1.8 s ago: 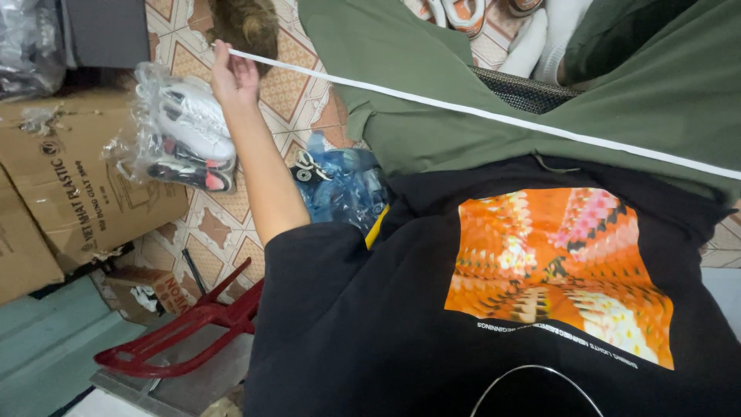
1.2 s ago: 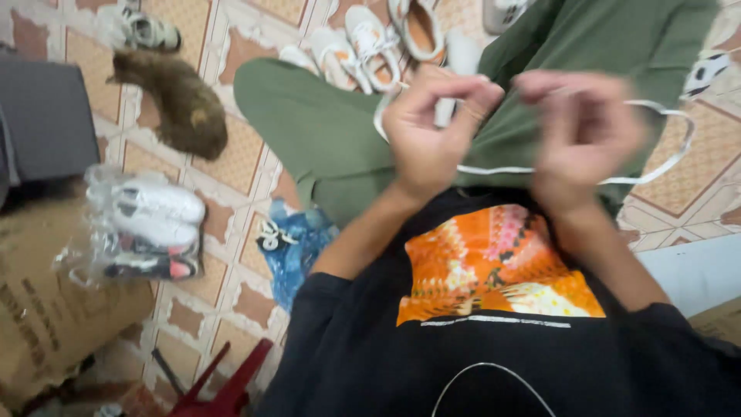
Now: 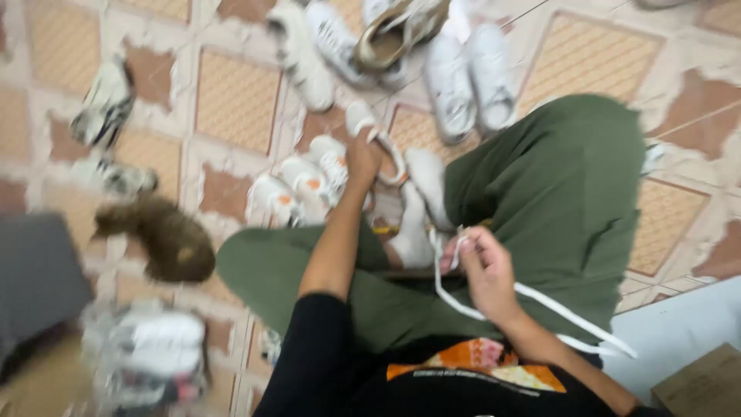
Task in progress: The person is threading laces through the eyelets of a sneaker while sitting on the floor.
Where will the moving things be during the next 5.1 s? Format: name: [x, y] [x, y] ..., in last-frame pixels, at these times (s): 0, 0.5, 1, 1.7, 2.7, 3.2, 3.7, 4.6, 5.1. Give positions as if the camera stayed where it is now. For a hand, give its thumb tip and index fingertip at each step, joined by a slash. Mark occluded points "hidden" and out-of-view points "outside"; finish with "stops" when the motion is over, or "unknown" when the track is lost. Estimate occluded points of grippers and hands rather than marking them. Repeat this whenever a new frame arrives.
white shoelace: [550, 305] [564, 304] [573, 304] [621, 342] outside outside outside [546, 353] [562, 377]
white and orange sneaker: [376, 144] [378, 152] [381, 141] [387, 108] [472, 347] [483, 348] [524, 343] [527, 371] [534, 373]
left hand: [372, 146]/[372, 129] [391, 166]/[379, 154] [380, 143]/[366, 140] [360, 115]/[342, 100] [445, 351]/[451, 314] [459, 353]/[458, 313] [497, 364]/[500, 312] [543, 373]/[542, 359] [540, 371]/[537, 353]
right hand: [466, 240]/[453, 247] [454, 227]/[444, 233] [454, 228]/[446, 233] [520, 274]/[510, 268] outside unknown

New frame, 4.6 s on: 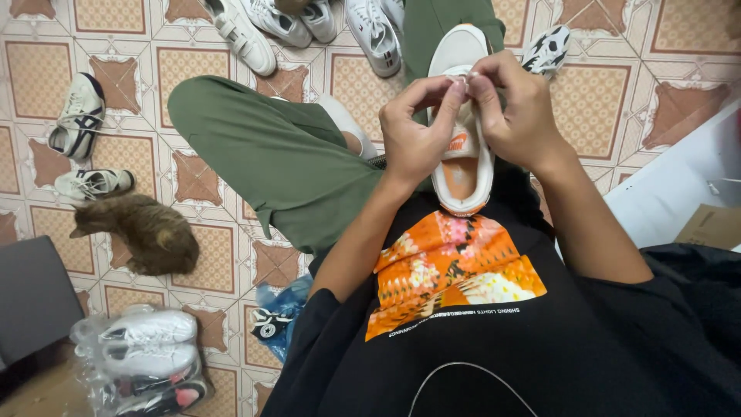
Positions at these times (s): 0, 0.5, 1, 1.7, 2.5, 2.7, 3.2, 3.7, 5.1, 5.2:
white shoelace: [461, 79] [480, 91] [460, 79] [463, 90] [459, 85] [458, 85] [458, 87] [456, 87] [457, 143] [459, 144]
left hand: [459, 92]/[457, 84] [456, 89]/[455, 86] [460, 91]/[457, 86] [462, 101]/[448, 80] [452, 104]/[448, 84] [449, 102]/[447, 84] [450, 100]/[447, 84] [449, 98]/[443, 82] [455, 97]/[446, 76] [456, 97]/[445, 74]
right hand: [476, 79]/[477, 77] [529, 44]/[559, 39] [478, 88]/[462, 77] [479, 92]/[476, 89] [472, 101]/[483, 99] [469, 100]/[480, 98] [461, 95]/[473, 92] [459, 95]/[467, 93] [463, 88]/[465, 92] [463, 87]/[464, 91]

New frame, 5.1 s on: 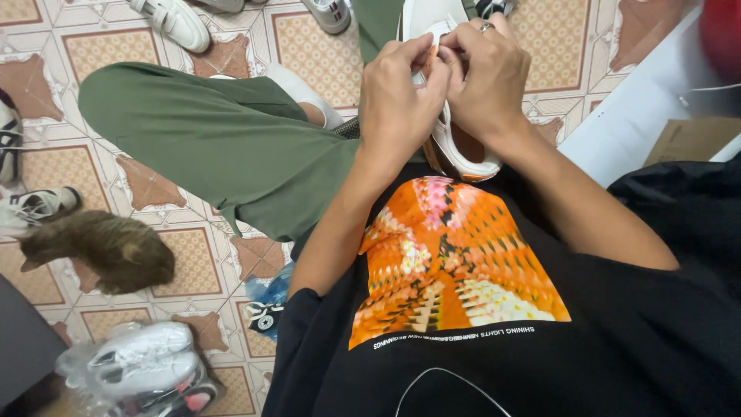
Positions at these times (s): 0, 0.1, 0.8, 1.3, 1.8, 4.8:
white shoelace: [446, 116] [448, 116] [441, 106] [395, 40] [448, 112] [436, 137]
white and orange sneaker: [452, 87] [454, 87] [461, 106] [461, 108] [468, 103] [468, 93]
left hand: [441, 64]/[428, 39] [442, 64]/[426, 37] [415, 49]/[419, 53] [345, 17]/[345, 13] [396, 36]/outside [432, 158]/[448, 128]
right hand: [449, 51]/[451, 56] [448, 50]/[450, 55] [447, 63]/[456, 66] [459, 66]/[465, 66] [463, 63]/[468, 67] [482, 57]/[501, 25]

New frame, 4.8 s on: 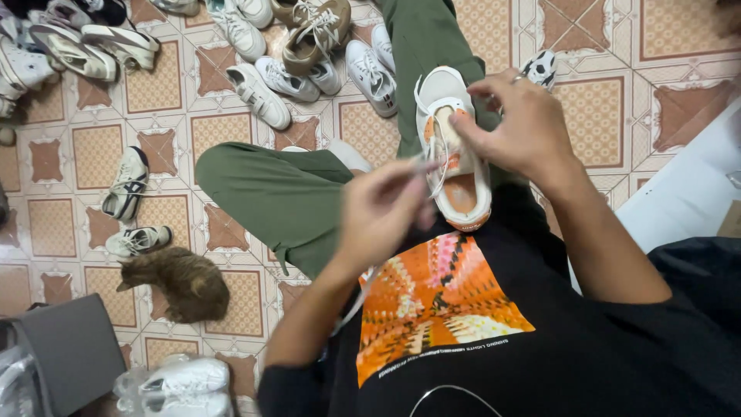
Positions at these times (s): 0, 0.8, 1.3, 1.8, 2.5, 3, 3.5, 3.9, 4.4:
white shoelace: [431, 180] [450, 180] [448, 193] [442, 203] [359, 228] [351, 226] stops
white and orange sneaker: [453, 147] [461, 152] [458, 156] [457, 160] [443, 154] [431, 145] stops
left hand: [416, 187]/[427, 166] [464, 105]/[464, 97] [449, 129]/[446, 135] [450, 132]/[445, 139] [438, 135]/[434, 131] [428, 139]/[427, 129] [429, 143]/[430, 134] [428, 148]/[428, 137] [432, 143]/[430, 134]
right hand: [460, 122]/[473, 101] [471, 122]/[470, 109] [468, 123]/[467, 113] [468, 124]/[460, 113] [456, 138]/[449, 116] [451, 147]/[442, 117] [450, 149]/[440, 114] [448, 150]/[436, 124] [445, 147]/[436, 122]

